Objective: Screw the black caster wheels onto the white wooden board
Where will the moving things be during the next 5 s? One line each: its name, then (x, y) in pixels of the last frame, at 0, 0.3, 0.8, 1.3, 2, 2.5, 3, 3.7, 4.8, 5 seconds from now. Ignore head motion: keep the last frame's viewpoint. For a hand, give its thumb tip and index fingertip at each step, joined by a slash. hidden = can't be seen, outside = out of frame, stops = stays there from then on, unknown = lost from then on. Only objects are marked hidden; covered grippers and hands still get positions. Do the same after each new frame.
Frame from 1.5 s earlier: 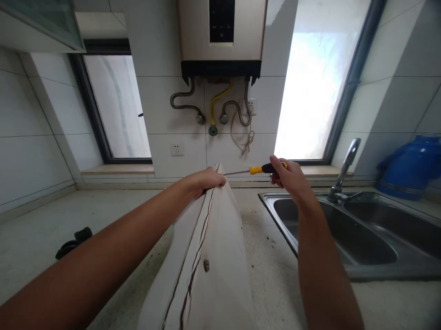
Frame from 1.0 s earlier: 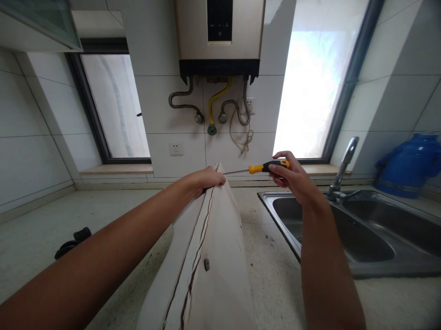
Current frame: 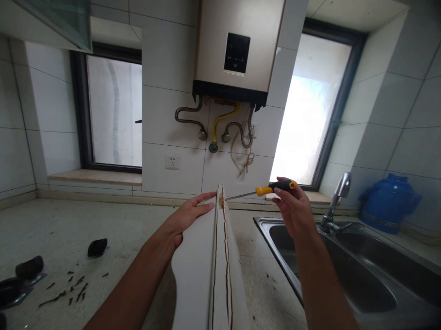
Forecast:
white wooden board: (212, 270) (213, 270) (216, 270) (216, 267) (215, 265) (212, 265) (209, 263) stops
left hand: (219, 205)/(217, 193) (215, 206)/(217, 193) (216, 204)/(213, 192) (219, 202)/(215, 198) (215, 204)/(215, 198) (215, 203)/(211, 198) stops
right hand: (274, 188)/(278, 179) (274, 188)/(280, 180) (274, 187)/(281, 181) (275, 188)/(283, 179) (285, 181)/(287, 202) (292, 181)/(284, 190) (283, 183)/(280, 183) (293, 181)/(287, 176) (294, 183)/(289, 185) (302, 183)/(291, 179)

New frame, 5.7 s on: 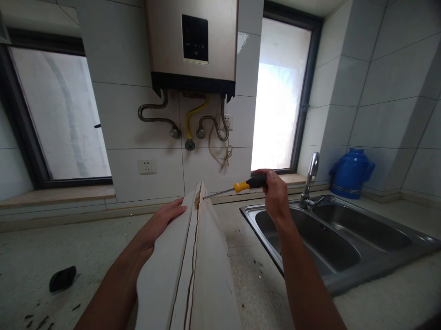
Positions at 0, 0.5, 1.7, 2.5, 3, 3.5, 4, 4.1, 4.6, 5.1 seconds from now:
right hand: (266, 170)/(255, 176) (265, 171)/(255, 172) (259, 171)/(256, 181) (264, 170)/(262, 188) (255, 174)/(262, 190) (258, 172)/(262, 189) (258, 172)/(252, 174) (258, 175)/(255, 161) (253, 177)/(259, 169) (257, 177)/(259, 167)

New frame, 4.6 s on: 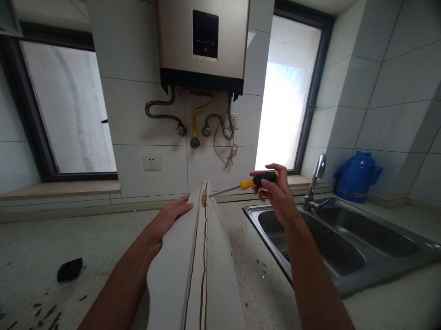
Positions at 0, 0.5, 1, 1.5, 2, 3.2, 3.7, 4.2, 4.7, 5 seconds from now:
white wooden board: (198, 268) (197, 266) (199, 267) (199, 266) (198, 267) (193, 263) (191, 263) (198, 264) (206, 270) (206, 272)
left hand: (197, 202)/(195, 197) (197, 202)/(194, 198) (204, 207)/(201, 197) (200, 205)/(196, 192) (198, 207)/(198, 192) (201, 204)/(191, 196) (199, 205)/(191, 196) (203, 207)/(198, 196) (199, 206)/(197, 195) (199, 207)/(198, 195)
right hand: (262, 176)/(267, 168) (266, 177)/(267, 167) (258, 176)/(267, 174) (268, 169)/(271, 174) (260, 171)/(262, 175) (262, 174)/(262, 183) (259, 178)/(262, 184) (261, 176)/(263, 180) (258, 176)/(263, 191) (256, 174)/(262, 183)

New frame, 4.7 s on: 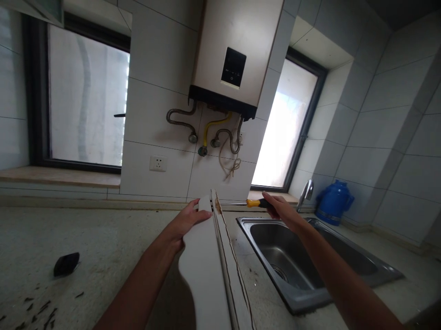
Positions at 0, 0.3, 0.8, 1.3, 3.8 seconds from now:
white wooden board: (217, 270) (217, 272) (216, 274) (217, 274) (216, 298)
right hand: (264, 192)/(265, 206) (263, 190)/(264, 198) (263, 188)/(263, 199) (264, 187)/(266, 196) unknown

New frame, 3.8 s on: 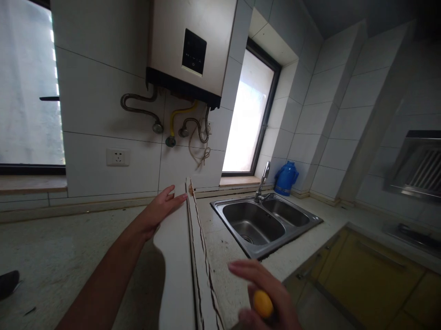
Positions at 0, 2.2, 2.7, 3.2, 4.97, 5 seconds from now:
white wooden board: (189, 266) (184, 268) (181, 275) hidden (170, 290) (172, 290)
yellow and black screwdriver: hidden hidden hidden outside (274, 318) (274, 315)
left hand: (188, 191)/(176, 187) (180, 193)/(168, 184) (137, 328)/(119, 267) unknown

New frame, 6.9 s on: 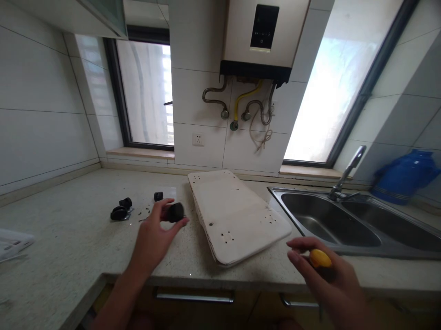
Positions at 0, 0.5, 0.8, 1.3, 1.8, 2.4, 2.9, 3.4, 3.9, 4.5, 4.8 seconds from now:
yellow and black screwdriver: (320, 266) (246, 213) (247, 215) (256, 218) (252, 227) (241, 222) (241, 215) (238, 219) (244, 216) (245, 218) (245, 220)
black caster wheel: (174, 213) (230, 212) (230, 216) (227, 225) (228, 226) (228, 225) (231, 220) (229, 226) (232, 226) stops
small dark screw: hidden hidden hidden hidden hidden hidden (157, 216) (184, 223) (224, 232) stops
left hand: (182, 216)/(171, 201) (229, 223)/(231, 200) (235, 232)/(234, 207) (223, 235)/(234, 222) (222, 231)/(232, 221) (151, 208)/(153, 206) (158, 216)/(158, 214) (219, 229)/(214, 217) (223, 232)/(225, 235) (187, 219)/(188, 217) (181, 224)/(181, 222)
right hand: (286, 249)/(288, 243) (229, 226)/(231, 207) (233, 224)/(228, 208) (238, 222)/(239, 212) (233, 235)/(233, 213) (232, 236)/(223, 218) (231, 228)/(234, 218) (223, 235)/(244, 224) (235, 235)/(228, 221) (232, 237)/(233, 224) (231, 239)/(236, 226)

